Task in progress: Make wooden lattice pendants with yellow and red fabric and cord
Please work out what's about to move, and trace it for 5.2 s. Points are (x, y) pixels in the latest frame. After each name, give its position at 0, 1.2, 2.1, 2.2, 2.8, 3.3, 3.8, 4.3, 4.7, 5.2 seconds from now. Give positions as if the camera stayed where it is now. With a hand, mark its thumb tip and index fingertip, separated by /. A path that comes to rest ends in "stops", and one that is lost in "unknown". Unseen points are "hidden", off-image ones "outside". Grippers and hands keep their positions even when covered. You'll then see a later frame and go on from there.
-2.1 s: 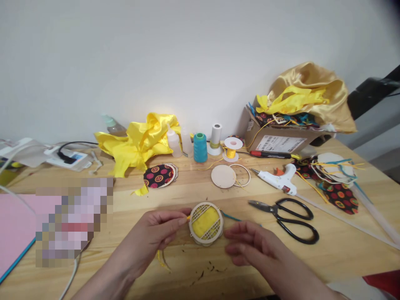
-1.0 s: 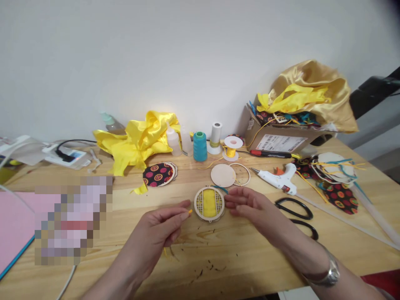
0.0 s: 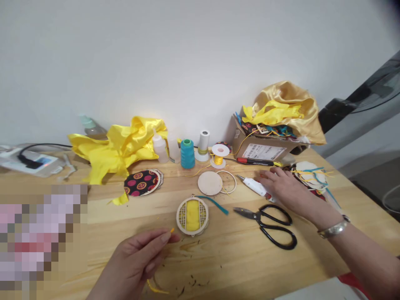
white hot glue gun: (259, 187) (266, 150) (233, 228) (235, 228) (231, 200) (225, 202) (227, 203) (229, 203) (230, 199) (226, 201)
short knotted yellow cord: (152, 284) (156, 290) (184, 239) (185, 239) (154, 286) (156, 286) (157, 283) (157, 285) (156, 281) (156, 294)
left hand: (173, 232)/(175, 232) (180, 236)/(183, 244) (182, 242)/(191, 243) (184, 242)/(192, 241) (174, 233)/(179, 233) (177, 235)/(180, 235) (177, 232)/(180, 232) (177, 234)/(179, 245) (176, 233)/(179, 245) (179, 240)/(182, 252)
right hand: (269, 185)/(256, 181) (270, 155)/(256, 153) (226, 242)/(240, 238) (231, 245)/(243, 239) (219, 211)/(212, 203) (216, 216)/(208, 207) (216, 217)/(209, 204) (217, 217)/(211, 206) (219, 213)/(211, 203) (216, 215)/(205, 199)

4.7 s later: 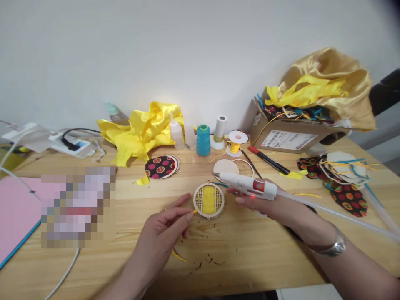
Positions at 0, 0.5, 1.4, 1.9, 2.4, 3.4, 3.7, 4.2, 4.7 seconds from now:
white hot glue gun: (250, 185) (246, 186) (248, 186) (252, 193) (265, 227) (251, 188) (249, 189) (252, 190) (277, 201)
short knotted yellow cord: (176, 253) (177, 264) (176, 262) (178, 258) (197, 218) (172, 265) (173, 264) (173, 265) (172, 262)
right hand: (237, 198)/(228, 189) (234, 200)/(222, 184) (235, 198)/(224, 191) (238, 206)/(230, 197) (252, 243)/(260, 239) (237, 201)/(227, 190) (236, 202)/(226, 193) (239, 203)/(228, 192) (263, 218)/(250, 207)

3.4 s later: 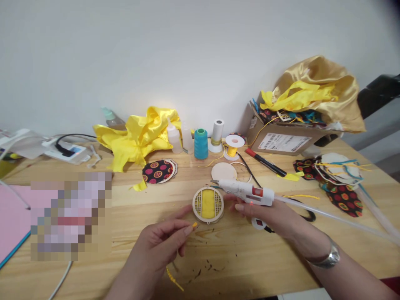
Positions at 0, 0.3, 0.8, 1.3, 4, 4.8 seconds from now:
white hot glue gun: (249, 192) (247, 192) (250, 193) (275, 204) (250, 193) (240, 191)
left hand: (195, 225)/(198, 230) (196, 226)/(199, 228) (195, 224)/(198, 226) (192, 226)/(195, 227) (195, 229)/(203, 227) (203, 221)/(211, 226)
right hand: (235, 205)/(225, 194) (234, 206)/(224, 197) (237, 206)/(227, 196) (262, 221)/(248, 211) (238, 205)/(232, 201) (230, 199)/(243, 204)

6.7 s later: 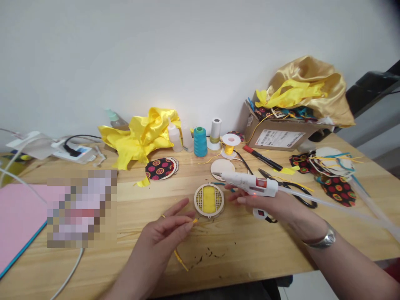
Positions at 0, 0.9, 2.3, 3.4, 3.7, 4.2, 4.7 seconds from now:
white hot glue gun: (253, 183) (247, 181) (249, 181) (247, 181) (245, 181) (246, 182) (249, 188)
short knotted yellow cord: (177, 253) (180, 252) (180, 248) (185, 243) (186, 242) (185, 234) (183, 234)
left hand: (192, 224)/(197, 223) (193, 217)/(197, 217) (192, 212)/(194, 219) (197, 210)/(198, 217) (201, 206)/(204, 210) (202, 201)/(205, 203) (204, 199)/(205, 203)

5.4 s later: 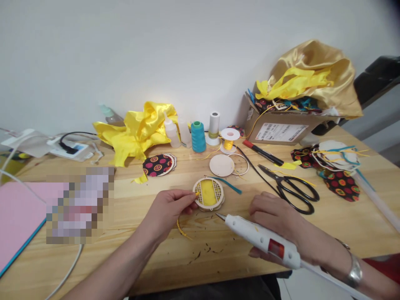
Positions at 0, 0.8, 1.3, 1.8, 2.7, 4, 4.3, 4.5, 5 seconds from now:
white hot glue gun: (262, 239) (250, 238) (248, 236) (249, 237) (244, 236) (245, 162) (224, 163) (216, 166) (214, 169)
right hand: (250, 250)/(258, 237) (249, 238)/(255, 233) (243, 239)/(254, 232) (245, 238)/(256, 233) (245, 238)/(252, 233) (229, 181)/(226, 179) (216, 182)/(208, 179) (216, 182)/(206, 178) (214, 184)/(205, 184)

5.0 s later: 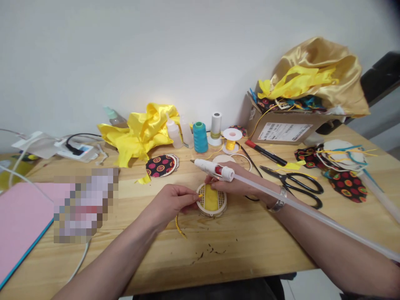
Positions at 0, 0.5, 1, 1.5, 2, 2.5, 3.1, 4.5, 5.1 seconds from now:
short knotted yellow cord: (178, 225) (179, 227) (179, 259) (201, 257) (207, 254) (210, 248) (212, 254) (199, 260) (202, 257)
left hand: (204, 196)/(204, 200) (196, 199)/(200, 196) (198, 221)/(200, 225) (213, 221)/(210, 230) (212, 218)/(214, 226) (212, 216)/(214, 222) stops

